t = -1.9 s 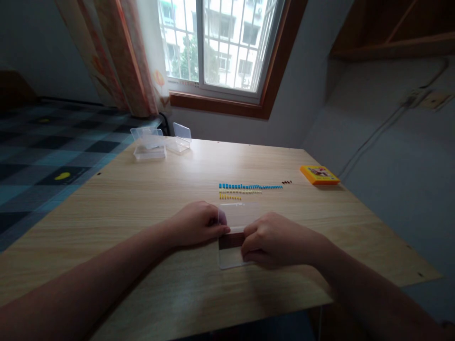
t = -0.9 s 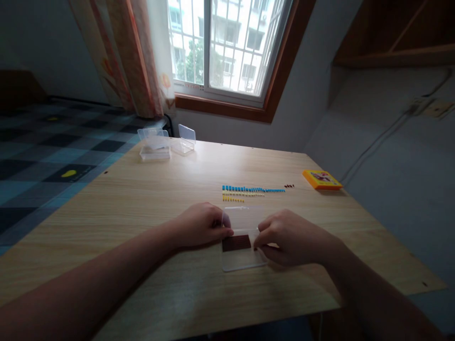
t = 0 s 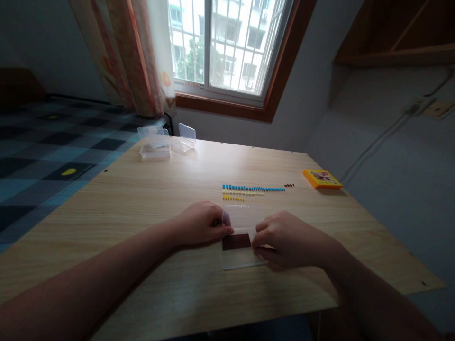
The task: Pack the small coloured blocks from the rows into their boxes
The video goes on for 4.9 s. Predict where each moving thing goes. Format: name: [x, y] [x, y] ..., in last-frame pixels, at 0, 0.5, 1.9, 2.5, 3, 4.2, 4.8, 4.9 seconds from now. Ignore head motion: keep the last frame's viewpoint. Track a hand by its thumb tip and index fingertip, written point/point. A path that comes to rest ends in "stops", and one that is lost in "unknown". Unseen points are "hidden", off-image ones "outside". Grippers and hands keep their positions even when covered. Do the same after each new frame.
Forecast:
small brown block: [255, 250] [258, 253] hidden hidden [245, 258] [254, 240] [252, 238] [250, 234]
right hand: [262, 251]/[266, 257] [266, 253]/[265, 260] [261, 241]/[264, 251] [254, 256]/[258, 265] [254, 257]/[250, 265] [265, 242]/[261, 253] [261, 241]/[259, 252] [265, 231]/[258, 239]

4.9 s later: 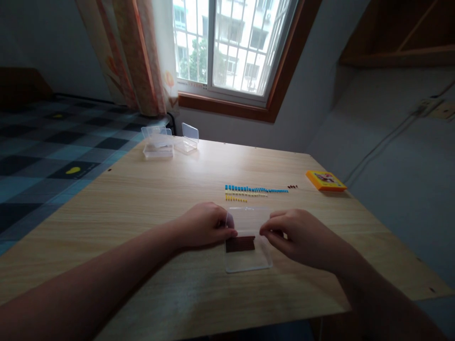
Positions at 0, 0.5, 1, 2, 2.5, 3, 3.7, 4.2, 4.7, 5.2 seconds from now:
small brown block: [291, 187] [291, 187] hidden hidden [291, 189] [292, 188] [276, 217] [254, 258] [254, 258] [259, 251]
right hand: [268, 233]/[262, 241] [299, 178]/[295, 177] [286, 185]/[288, 184] [289, 186]/[293, 187] [290, 188]/[293, 190] [293, 189]/[292, 190] [261, 256]/[255, 261] [264, 259]/[257, 264] [268, 263]/[257, 269] [269, 253]/[268, 265]

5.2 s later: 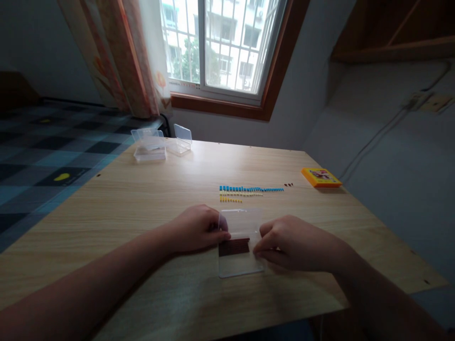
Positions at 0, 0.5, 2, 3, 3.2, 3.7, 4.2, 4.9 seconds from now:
small brown block: [255, 253] [251, 243] [249, 240] [249, 240] [249, 240] hidden hidden hidden
small brown block: [286, 185] [286, 185] [286, 185] [287, 187] [288, 185] [275, 214] [253, 262] [249, 264]
right hand: [264, 255]/[264, 267] [260, 249]/[264, 259] [289, 181]/[288, 180] [287, 188]/[286, 189] [288, 186]/[288, 189] [257, 262]/[256, 268] [259, 259]/[253, 267] [260, 263]/[255, 270]

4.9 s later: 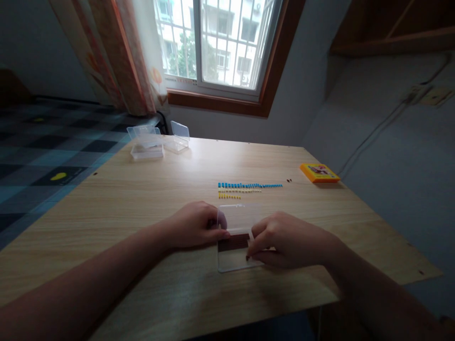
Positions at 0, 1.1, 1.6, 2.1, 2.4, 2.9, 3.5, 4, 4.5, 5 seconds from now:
small brown block: [247, 259] [251, 240] [248, 241] [248, 239] [248, 239] [248, 239] hidden hidden hidden hidden
small brown block: [288, 181] [288, 181] [288, 181] [288, 181] [288, 180] [289, 178] [251, 259] [250, 259] [250, 259] [253, 255]
right hand: [258, 258]/[253, 265] [259, 241]/[265, 251] [257, 241]/[259, 249] [300, 164]/[295, 164] [290, 177]/[288, 176] [289, 176]/[287, 177] [257, 259]/[251, 265] [260, 252]/[250, 259] [265, 259]/[253, 267] [265, 256]/[258, 266]

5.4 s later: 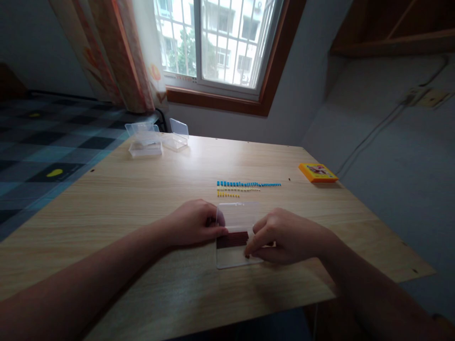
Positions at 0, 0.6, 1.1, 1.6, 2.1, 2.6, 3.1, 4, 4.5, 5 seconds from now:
small brown block: [247, 256] [244, 259] [242, 261] [253, 246] [248, 239] [247, 239] [247, 238] [247, 238] hidden hidden
small brown block: [289, 179] [289, 179] [289, 179] [289, 179] [289, 179] [289, 179] [289, 179] [287, 176] [272, 206] [246, 253]
right hand: [257, 254]/[248, 262] [247, 258]/[243, 267] [258, 259]/[247, 270] [266, 246]/[255, 255] [260, 241]/[266, 252] [259, 241]/[259, 250] [296, 167]/[291, 165] [288, 177]/[288, 180] [252, 251]/[254, 260] [268, 252]/[250, 261]

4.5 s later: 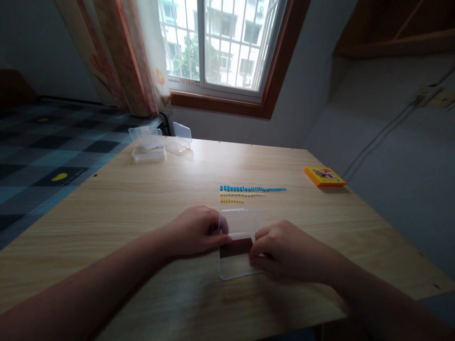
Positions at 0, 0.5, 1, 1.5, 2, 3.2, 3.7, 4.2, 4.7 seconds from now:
small brown block: [278, 213] [252, 265] [253, 253] [252, 249] stops
left hand: [227, 241]/[221, 244] [227, 240]/[222, 243] [227, 241]/[222, 243] [227, 241]/[222, 242] [228, 240]/[222, 243] [229, 240]/[223, 243] [228, 212]/[234, 211] [228, 208]/[232, 218] [228, 207]/[230, 223]
right hand: [258, 261]/[260, 272] [275, 264]/[255, 273] [271, 256]/[260, 265] [267, 253]/[265, 263] [263, 246]/[269, 255] [265, 229]/[266, 238] [255, 223]/[249, 189] [254, 215]/[244, 195] [255, 216]/[243, 210]

